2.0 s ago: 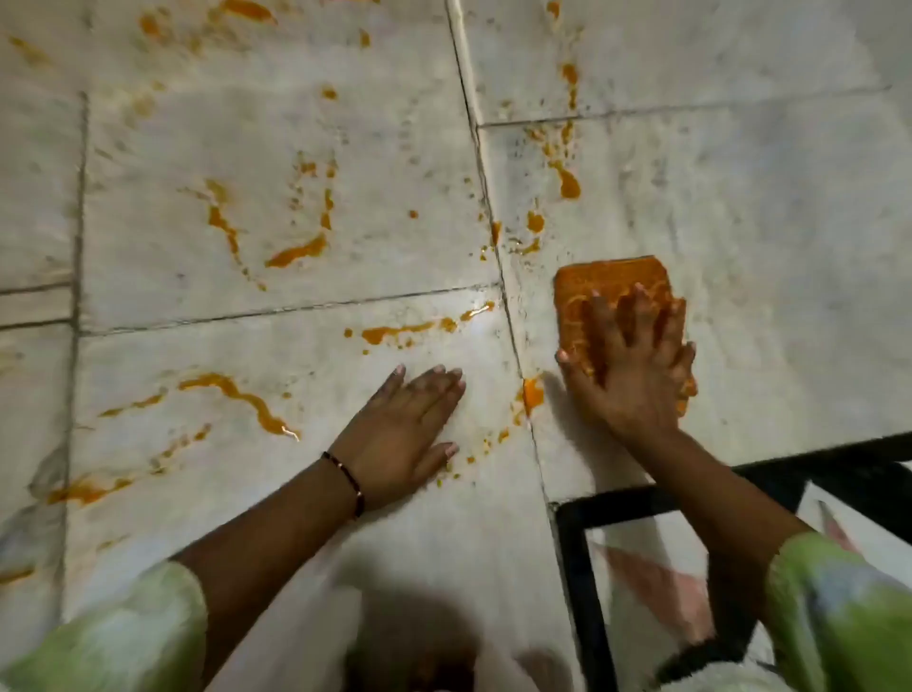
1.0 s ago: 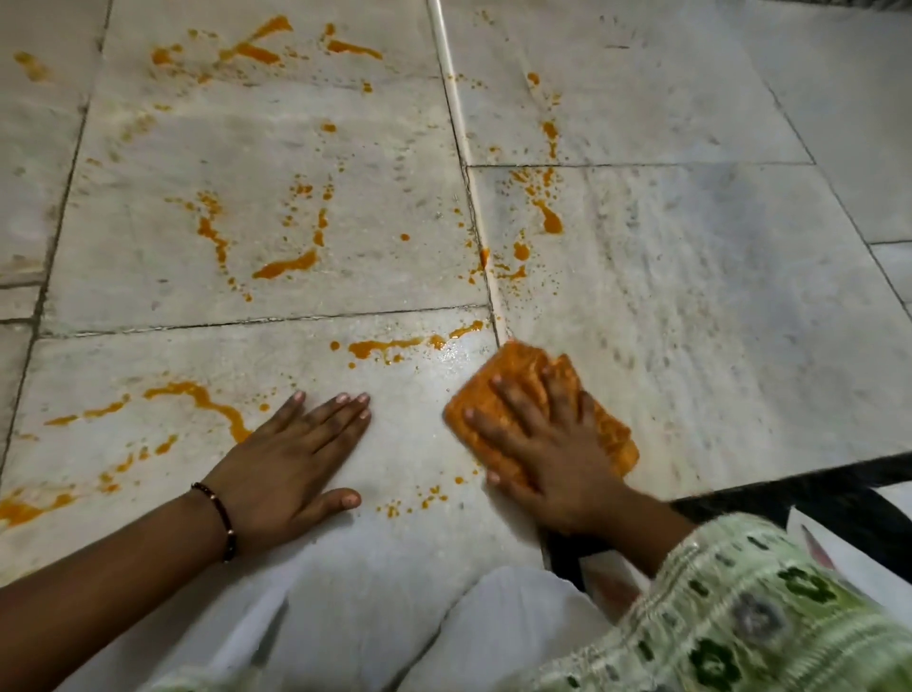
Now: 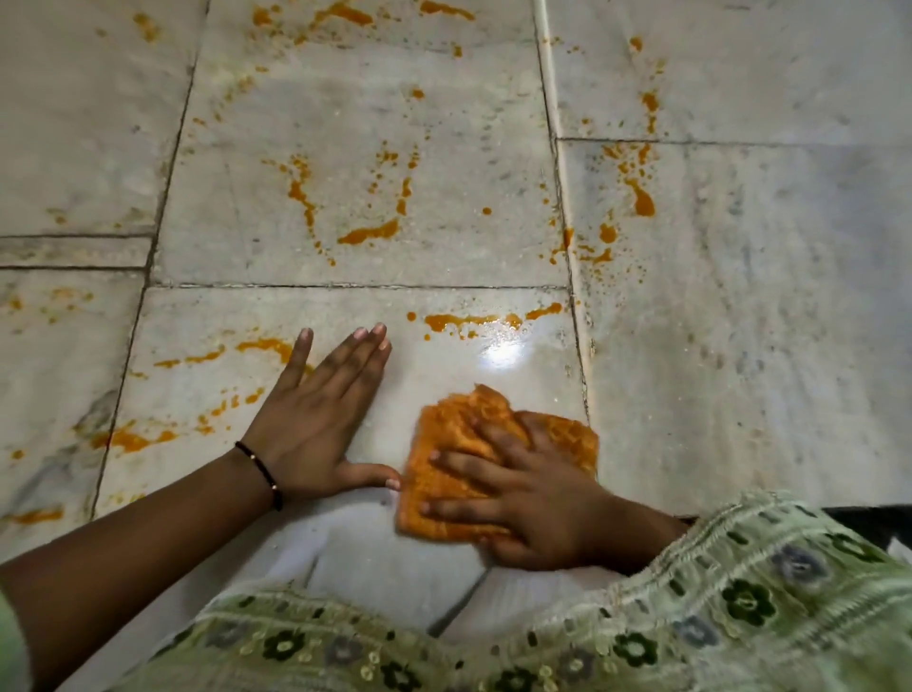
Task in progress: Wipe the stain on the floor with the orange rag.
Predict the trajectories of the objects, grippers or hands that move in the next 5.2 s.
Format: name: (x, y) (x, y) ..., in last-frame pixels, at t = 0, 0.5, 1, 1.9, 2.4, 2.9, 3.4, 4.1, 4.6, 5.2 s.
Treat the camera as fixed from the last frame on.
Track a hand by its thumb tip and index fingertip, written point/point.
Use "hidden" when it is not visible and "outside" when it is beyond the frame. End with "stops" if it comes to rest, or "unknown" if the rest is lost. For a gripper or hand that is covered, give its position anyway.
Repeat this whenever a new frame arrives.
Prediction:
orange rag: (492, 465) (588, 449) (649, 424) (648, 334) (613, 401) (506, 444) (482, 393) (513, 362) (530, 341) (504, 308)
left hand: (408, 472)/(377, 351) (483, 465)/(467, 356) (506, 488)/(515, 398) (502, 490)/(512, 400) (376, 507)/(366, 409) (297, 537)/(280, 439) (356, 512)/(336, 418) (440, 421)/(425, 336) (445, 425)/(428, 342) (442, 426)/(425, 345)
right hand: (478, 534)/(432, 489) (547, 501)/(522, 438) (603, 460)/(591, 397) (589, 337)/(597, 274) (580, 434)/(544, 389) (459, 487)/(432, 417) (431, 409)/(417, 350) (465, 367)/(453, 306) (477, 340)/(476, 280) (453, 305)/(446, 252)

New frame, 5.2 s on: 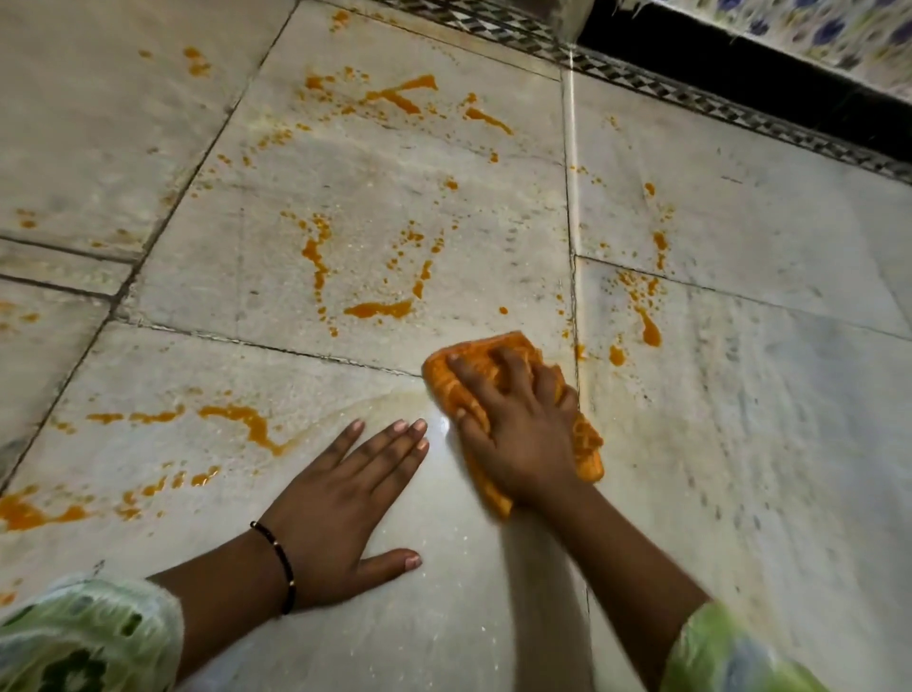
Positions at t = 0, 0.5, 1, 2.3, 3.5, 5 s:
orange rag: (513, 421) (512, 448) (530, 503) (353, 468) (290, 575) (139, 457)
left hand: (423, 548)/(418, 443) (423, 550)/(420, 443) (424, 548)/(420, 441) outside/(28, 621) outside outside
right hand: (458, 406)/(461, 348) (451, 426)/(465, 365) (471, 471)/(492, 405) (278, 487)/(272, 427) (222, 623)/(203, 546) (40, 485)/(27, 422)

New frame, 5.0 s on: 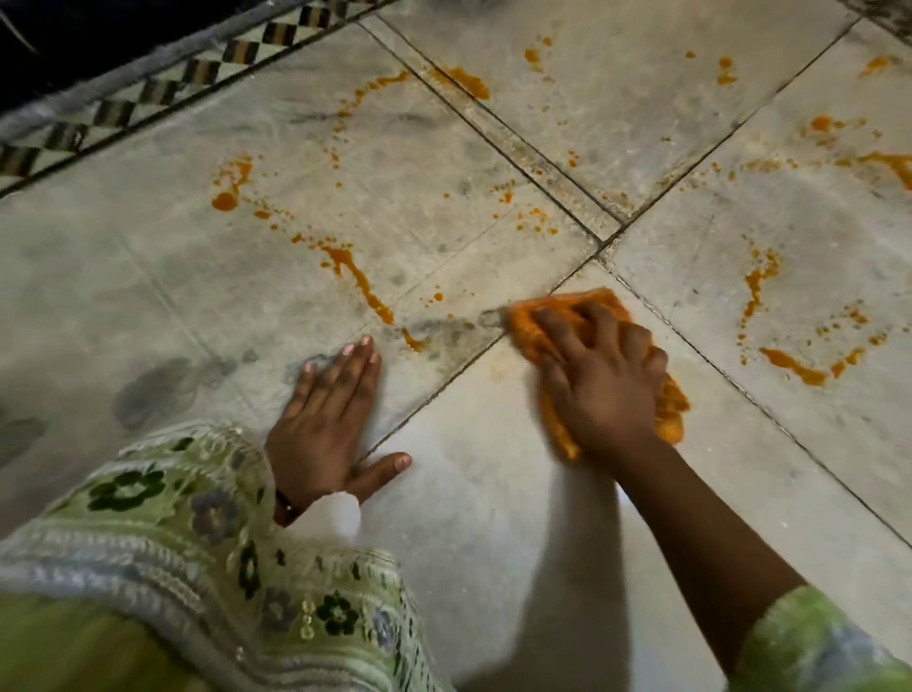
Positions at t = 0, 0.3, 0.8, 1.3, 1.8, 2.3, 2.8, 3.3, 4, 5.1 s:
orange rag: (597, 372) (485, 404) (504, 415) (542, 434) (557, 412) (607, 401) (554, 426) (500, 381) (550, 309) (565, 398)
left hand: (414, 442)/(375, 359) (397, 401)/(351, 317) (399, 403)/(352, 320) (401, 404)/(354, 320) (401, 401)/(354, 320) (400, 404)/(355, 325) (399, 402)/(354, 323) (394, 399)/(352, 324) (347, 349)/(291, 279) (352, 352)/(290, 287)
right hand: (542, 352)/(541, 305) (428, 407)/(414, 356) (444, 424)/(430, 372) (485, 438)/(480, 382) (500, 405)/(497, 351) (565, 414)/(540, 372) (504, 446)/(485, 393) (447, 375)/(438, 329) (498, 301)/(495, 256) (512, 378)/(535, 318)

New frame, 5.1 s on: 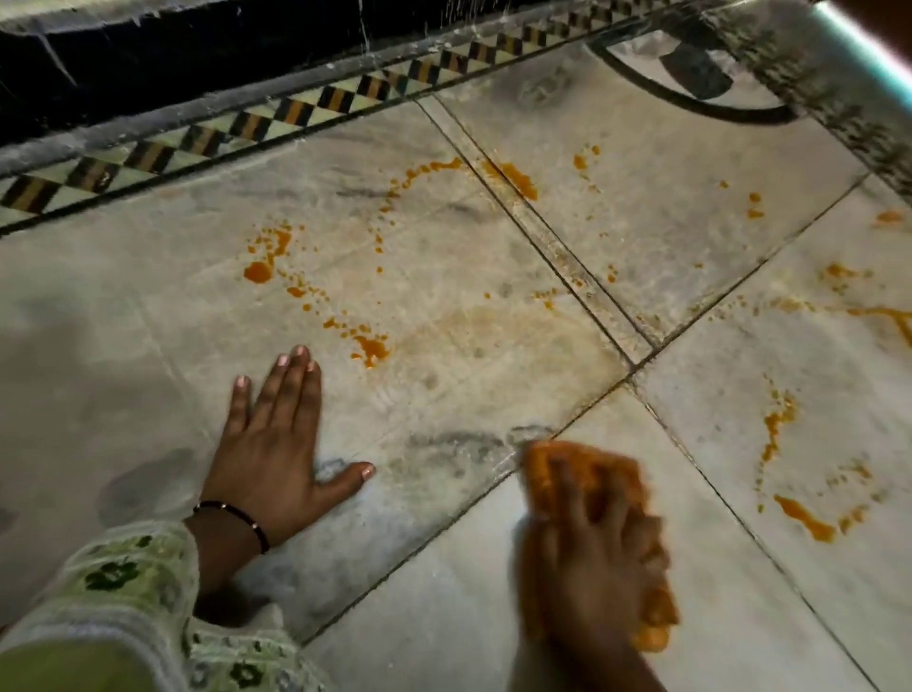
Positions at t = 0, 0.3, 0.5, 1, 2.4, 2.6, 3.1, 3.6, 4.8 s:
orange rag: (593, 545) (598, 435) (619, 602) (583, 618) (663, 607) (619, 475) (591, 435) (609, 488) (532, 393)
right hand: (538, 511)/(565, 445) (562, 408)/(569, 360) (570, 554)/(594, 500) (523, 597)/(546, 524) (614, 578)/(622, 518) (563, 440)/(601, 396) (535, 403)/(566, 357) (546, 461)/(571, 405) (486, 371)/(515, 309)

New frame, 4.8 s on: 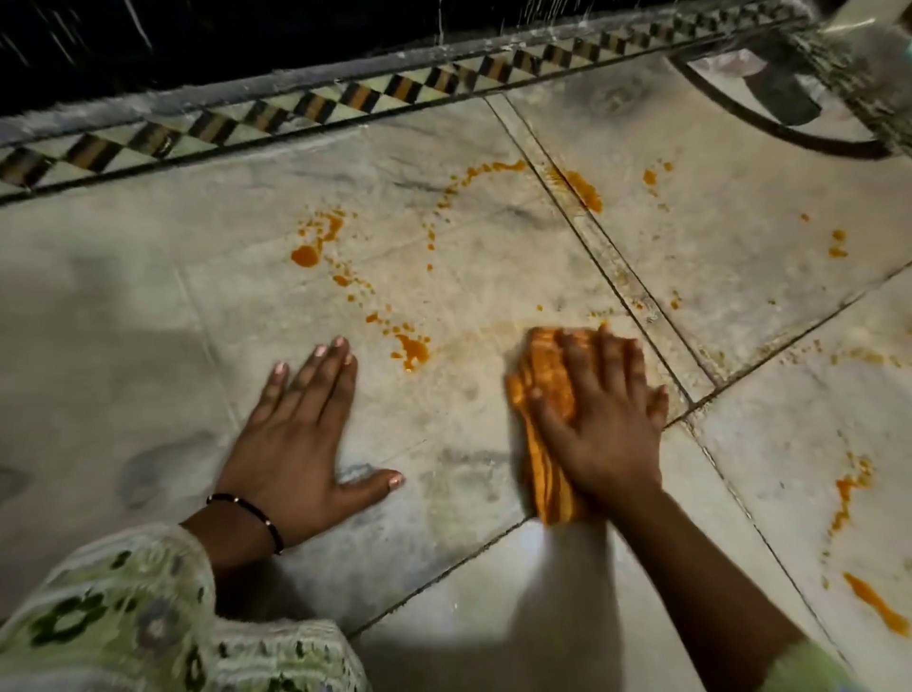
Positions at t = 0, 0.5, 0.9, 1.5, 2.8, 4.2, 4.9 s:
orange rag: (584, 421) (561, 393) (518, 426) (584, 390) (673, 357) (483, 263) (374, 279)
left hand: (402, 466)/(351, 358) (401, 467)/(347, 357) (398, 462)/(306, 352) (401, 461)/(311, 353) (508, 409)/(478, 305) (307, 316)/(251, 261) (312, 323)/(245, 265)
right hand: (537, 390)/(573, 326) (506, 366)/(525, 304) (462, 432)/(448, 361) (530, 373)/(533, 309) (636, 335)/(636, 284) (440, 278)/(421, 224) (318, 302)/(277, 250)

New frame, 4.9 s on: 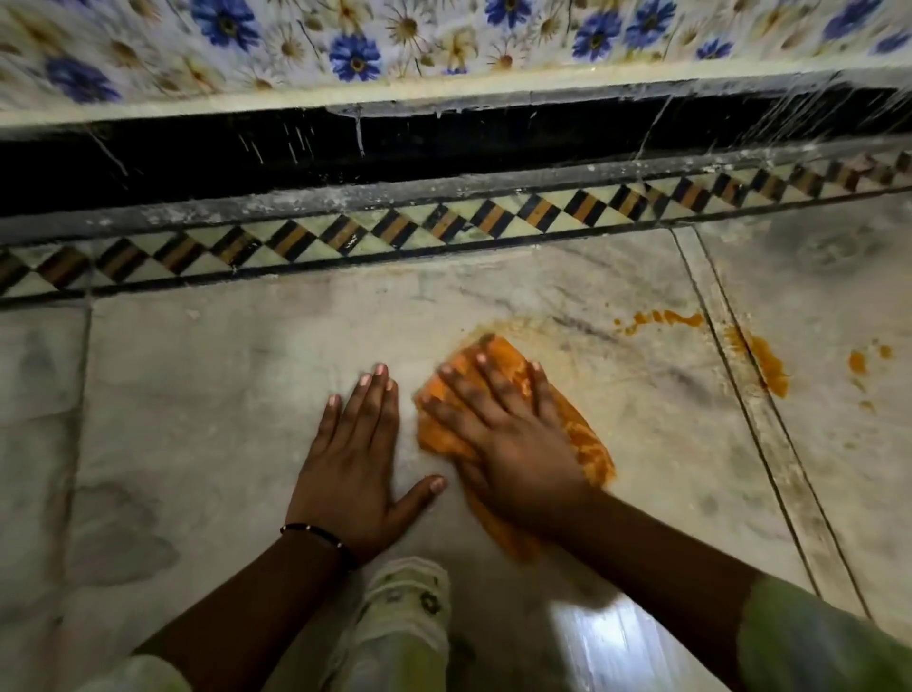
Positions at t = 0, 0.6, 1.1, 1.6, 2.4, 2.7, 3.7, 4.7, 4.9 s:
orange rag: (513, 441) (492, 333) (571, 338) (718, 425) (711, 394) (726, 421) (830, 487) outside outside
left hand: (441, 470)/(391, 384) (439, 470)/(393, 387) (441, 468)/(396, 380) (464, 489)/(424, 386) (621, 461)/(588, 351) (624, 461)/(588, 348) (627, 465)/(588, 354) (755, 615)/(752, 498) (754, 620)/(749, 502)
right hand: (451, 448)/(426, 386) (438, 323)/(433, 271) (520, 328)/(519, 271) (670, 403)/(672, 341) (663, 379)/(653, 323) (672, 392)/(676, 336) (789, 447)/(816, 400) (823, 660)/(825, 581) outside

